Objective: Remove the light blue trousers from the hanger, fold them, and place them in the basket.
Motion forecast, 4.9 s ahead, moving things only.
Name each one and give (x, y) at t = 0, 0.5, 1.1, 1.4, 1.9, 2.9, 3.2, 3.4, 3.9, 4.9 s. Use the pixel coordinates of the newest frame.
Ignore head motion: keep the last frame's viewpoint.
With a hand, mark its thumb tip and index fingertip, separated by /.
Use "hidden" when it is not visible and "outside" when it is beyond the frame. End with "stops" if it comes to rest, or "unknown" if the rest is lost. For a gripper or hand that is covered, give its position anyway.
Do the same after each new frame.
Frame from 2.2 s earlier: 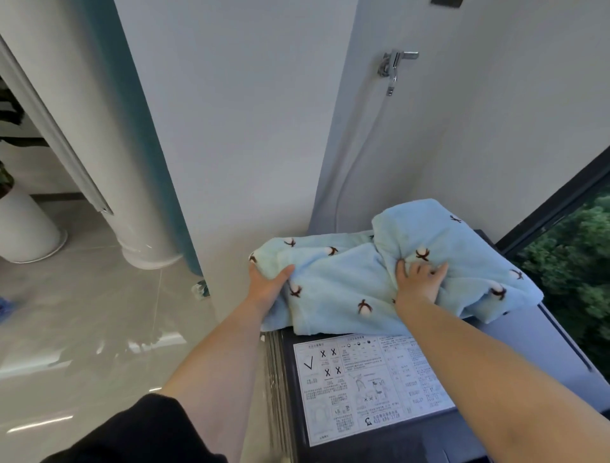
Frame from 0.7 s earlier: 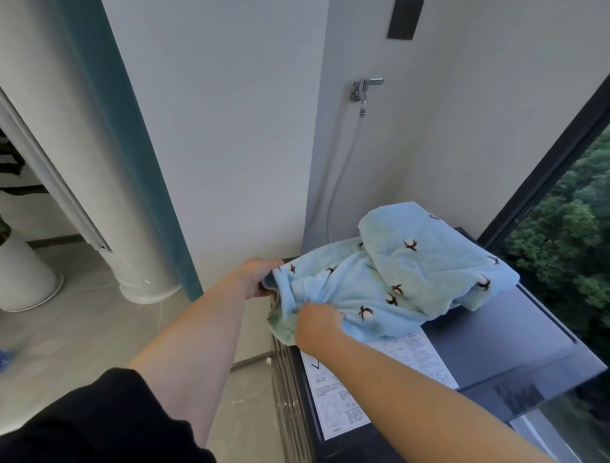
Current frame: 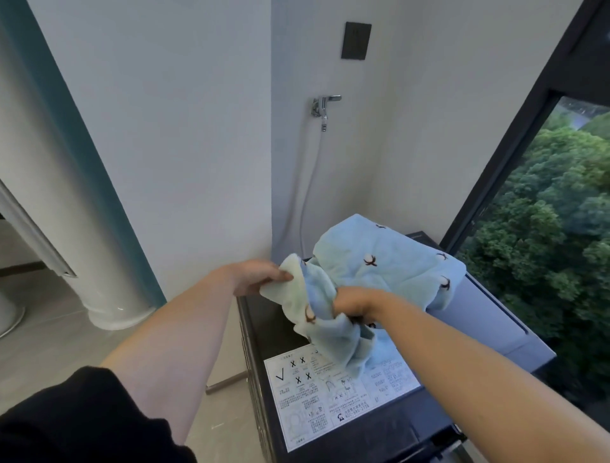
light blue patterned trousers: (367, 282) (386, 257) (386, 265) (382, 267) (379, 275) (406, 318) (442, 384) (488, 450) outside hidden
left hand: (291, 285)/(291, 284) (324, 208)/(325, 207) (383, 248)/(369, 231) (368, 232)/(363, 231) (386, 253)/(369, 233) (410, 298)/(406, 268) (447, 357)/(444, 318) (500, 415)/(501, 368) outside outside
right hand: (335, 317)/(323, 319) (397, 219)/(395, 225) (395, 226)/(392, 232) (453, 241)/(453, 248) (392, 250)/(407, 256) unknown

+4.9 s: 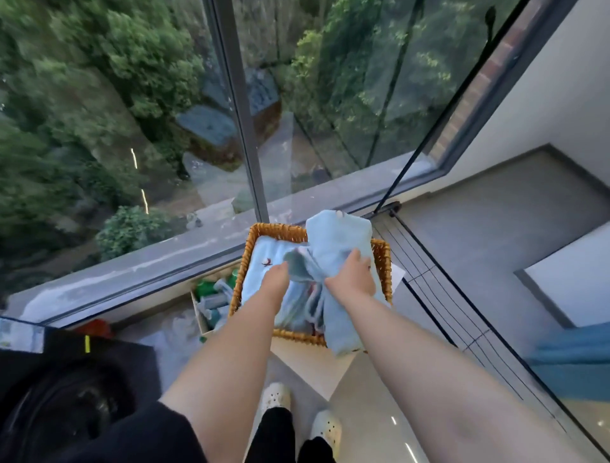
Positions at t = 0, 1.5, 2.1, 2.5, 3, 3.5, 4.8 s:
light blue patterned trousers: (335, 277) (335, 283) (334, 291) (332, 294) (336, 286) stops
left hand: (287, 261)/(286, 269) (333, 264)/(338, 244) (337, 266)/(335, 250) (334, 270)/(331, 257) (338, 273)/(337, 253) (309, 312)/(328, 278) (330, 277)/(330, 255)
right hand: (324, 277)/(352, 256) (353, 271)/(363, 253) (351, 267)/(361, 254) (354, 264)/(359, 263) (344, 276)/(356, 258) (334, 330)/(343, 279) (342, 282)/(354, 267)

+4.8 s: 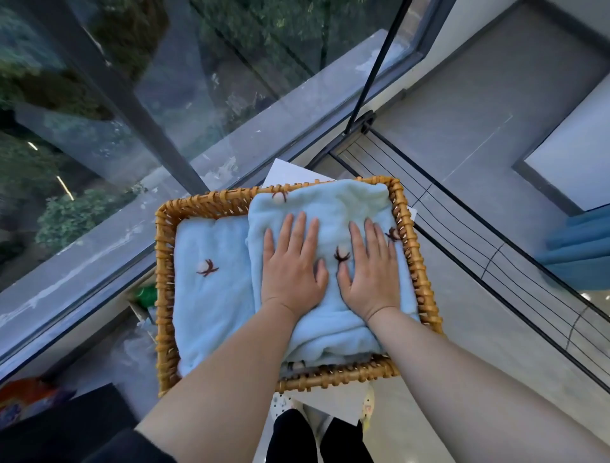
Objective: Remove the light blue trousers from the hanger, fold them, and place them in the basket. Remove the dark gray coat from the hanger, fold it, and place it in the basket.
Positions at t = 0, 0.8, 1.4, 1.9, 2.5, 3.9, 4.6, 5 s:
light blue patterned trousers: (330, 275) (448, 413) hidden hidden hidden hidden hidden hidden
left hand: (318, 261)/(309, 223) outside unknown
right hand: (340, 263)/(350, 230) outside unknown

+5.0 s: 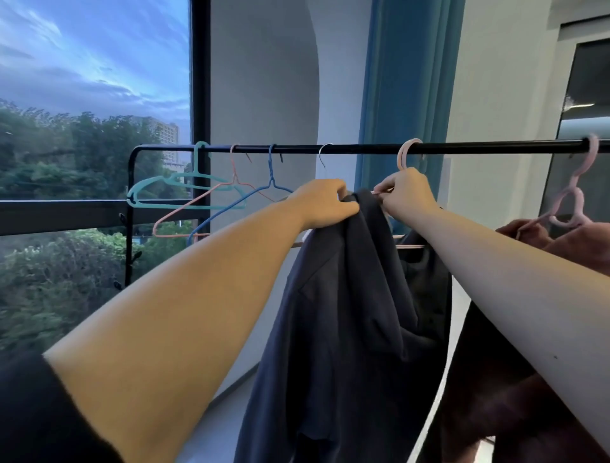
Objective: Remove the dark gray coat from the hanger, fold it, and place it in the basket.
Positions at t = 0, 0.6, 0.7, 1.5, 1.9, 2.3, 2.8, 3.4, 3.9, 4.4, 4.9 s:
dark gray zip-up coat: (353, 329) (346, 324) (348, 326) (361, 343) (362, 357) (358, 380) (318, 435) outside outside outside outside
pink plastic hanger: (413, 202) (395, 204) (394, 205) (400, 207) (393, 208) (374, 214) (407, 223) (394, 220) stops
pale pink plastic hanger: (399, 196) (384, 201) (384, 203) (392, 204) (384, 206) (365, 211) (393, 218) (386, 217) stops
left hand: (354, 203)/(345, 205) (345, 210)/(341, 198) (342, 222)/(336, 206) (345, 242)/(326, 228) (322, 260)/(308, 245) (310, 286)/(304, 278) (314, 308)/(330, 300) (260, 313)/(282, 317) (201, 304)/(222, 304) (183, 406)/(175, 398) (107, 338)/(110, 351)
right hand: (380, 190)/(375, 193) (366, 196)/(361, 194) (370, 195)/(364, 194) (365, 205)/(357, 213) (355, 205)/(348, 207) (362, 168)/(359, 170) (390, 237)/(396, 221) (312, 390)/(288, 350) (258, 357)/(268, 366) (215, 325)/(206, 333) (196, 323)/(191, 335)

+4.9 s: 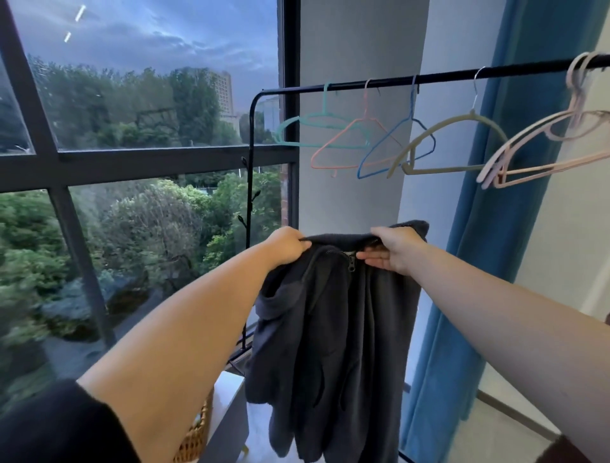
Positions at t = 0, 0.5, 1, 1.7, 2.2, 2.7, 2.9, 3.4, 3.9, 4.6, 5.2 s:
dark gray zip-up coat: (334, 339) (305, 358) (293, 353) (222, 380) outside outside outside hidden hidden outside outside
left hand: (307, 239)/(304, 250) (319, 218)/(319, 227) (252, 243)/(260, 244) (132, 298)/(127, 307) outside unknown
right hand: (370, 232)/(369, 240) (331, 280)/(326, 265) (331, 236)/(320, 233) (270, 272)/(259, 276) (161, 318)/(165, 314) outside outside unknown

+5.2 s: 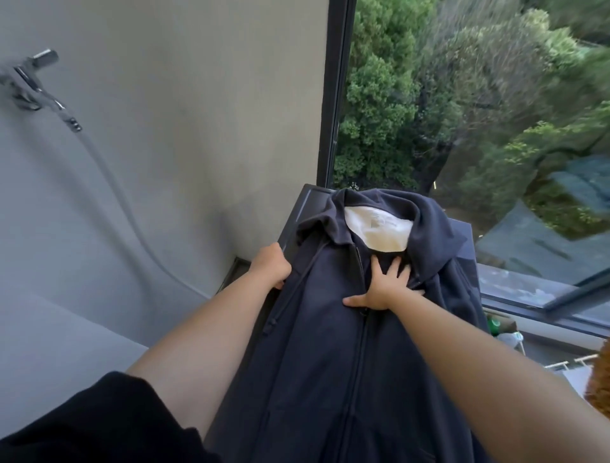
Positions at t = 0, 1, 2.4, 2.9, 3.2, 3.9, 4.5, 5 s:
dark gray zip-up coat: (362, 334) (356, 336) (363, 325) (363, 354) (366, 390) (381, 455) outside outside
left hand: (277, 266)/(281, 261) (268, 265)/(269, 274) (267, 213)/(257, 198) (277, 300)/(274, 306) (295, 389)/(277, 377) outside outside outside
right hand: (341, 301)/(376, 253) (317, 339)/(342, 270) (320, 299)/(345, 272) (329, 333)/(340, 296) (343, 394)/(345, 350) outside outside outside

